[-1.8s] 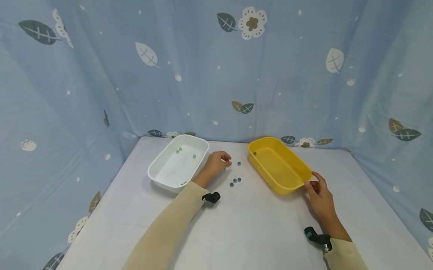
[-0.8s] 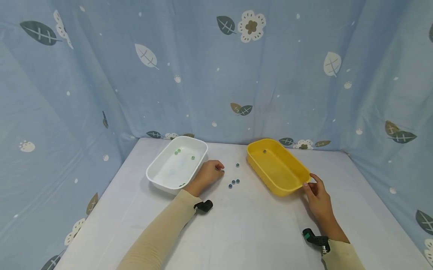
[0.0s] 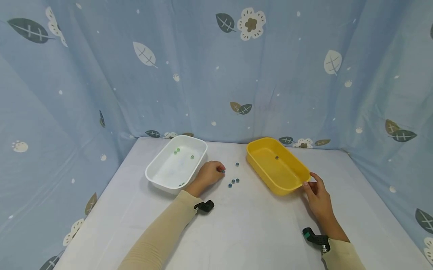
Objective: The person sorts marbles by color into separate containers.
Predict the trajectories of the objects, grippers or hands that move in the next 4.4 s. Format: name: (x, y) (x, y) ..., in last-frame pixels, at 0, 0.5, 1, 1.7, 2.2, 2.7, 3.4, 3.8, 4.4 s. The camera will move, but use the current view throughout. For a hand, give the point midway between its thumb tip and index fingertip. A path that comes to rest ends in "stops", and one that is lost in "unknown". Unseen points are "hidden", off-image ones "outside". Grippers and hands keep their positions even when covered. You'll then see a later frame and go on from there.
blue glass marble: (223, 171) (226, 170) (232, 166) (244, 158) (248, 153) (254, 151) (276, 157) stops
left hand: (223, 173) (226, 171) (233, 167) (242, 159) (247, 153) (251, 152) (246, 153) (240, 159) (237, 165)

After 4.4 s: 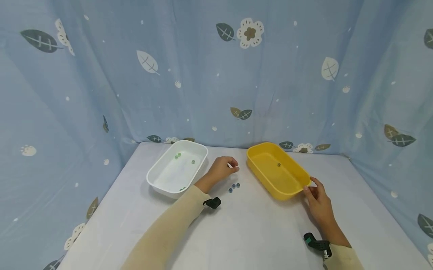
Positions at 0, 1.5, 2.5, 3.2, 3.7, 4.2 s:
blue glass marble: (231, 190) (231, 190) (232, 188) (242, 173) (248, 161) (253, 157)
left hand: (237, 168) (231, 192) (232, 192) (242, 174) (248, 162) (253, 158)

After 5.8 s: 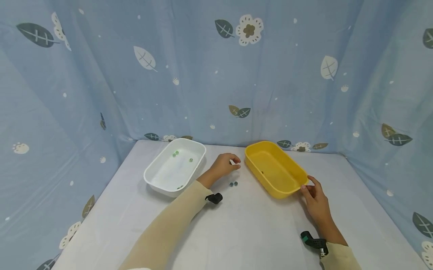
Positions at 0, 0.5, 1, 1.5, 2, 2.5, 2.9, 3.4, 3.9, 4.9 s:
blue glass marble: (231, 184) (231, 184) (231, 184) (231, 184) (231, 184) (232, 187) (233, 186) (241, 183) (251, 178) (270, 178)
left hand: (240, 165) (236, 174) (232, 182) (231, 185) (231, 187) (231, 189) (233, 189) (240, 186) (251, 180) (270, 181)

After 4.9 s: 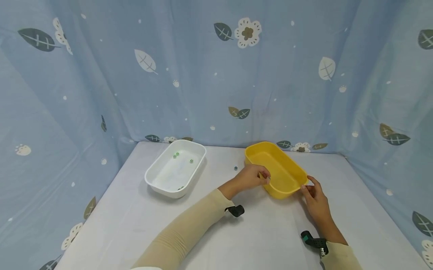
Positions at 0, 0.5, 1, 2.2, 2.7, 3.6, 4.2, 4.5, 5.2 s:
blue glass marble: (269, 178) (274, 181) (275, 182) (263, 156) (263, 156) (263, 156) (263, 156) (263, 156) hidden
left hand: (269, 181) (275, 186) (275, 186) (235, 171) (234, 168) (236, 170) stops

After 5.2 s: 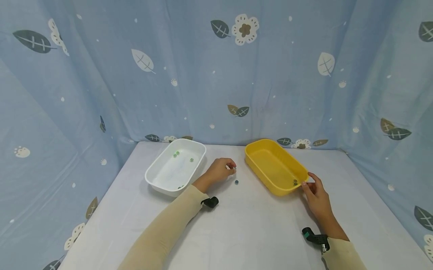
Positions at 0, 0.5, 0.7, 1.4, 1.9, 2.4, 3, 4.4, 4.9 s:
blue glass marble: (235, 169) (242, 164) (244, 161) (249, 153) (272, 150) hidden hidden hidden hidden
left hand: (235, 170) (241, 166) (244, 162) (248, 153) (247, 155) (243, 165) (239, 176) (237, 186) (237, 186)

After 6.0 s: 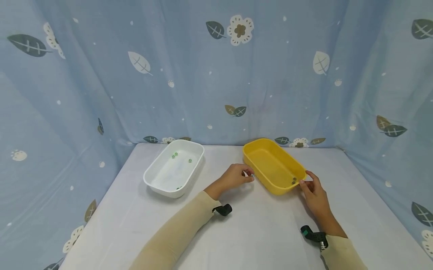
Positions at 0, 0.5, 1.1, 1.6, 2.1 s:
blue glass marble: (252, 176) (258, 174) (266, 173) (270, 178) (286, 172)
left hand: (253, 179) (259, 177) (268, 176) (272, 181) (270, 181)

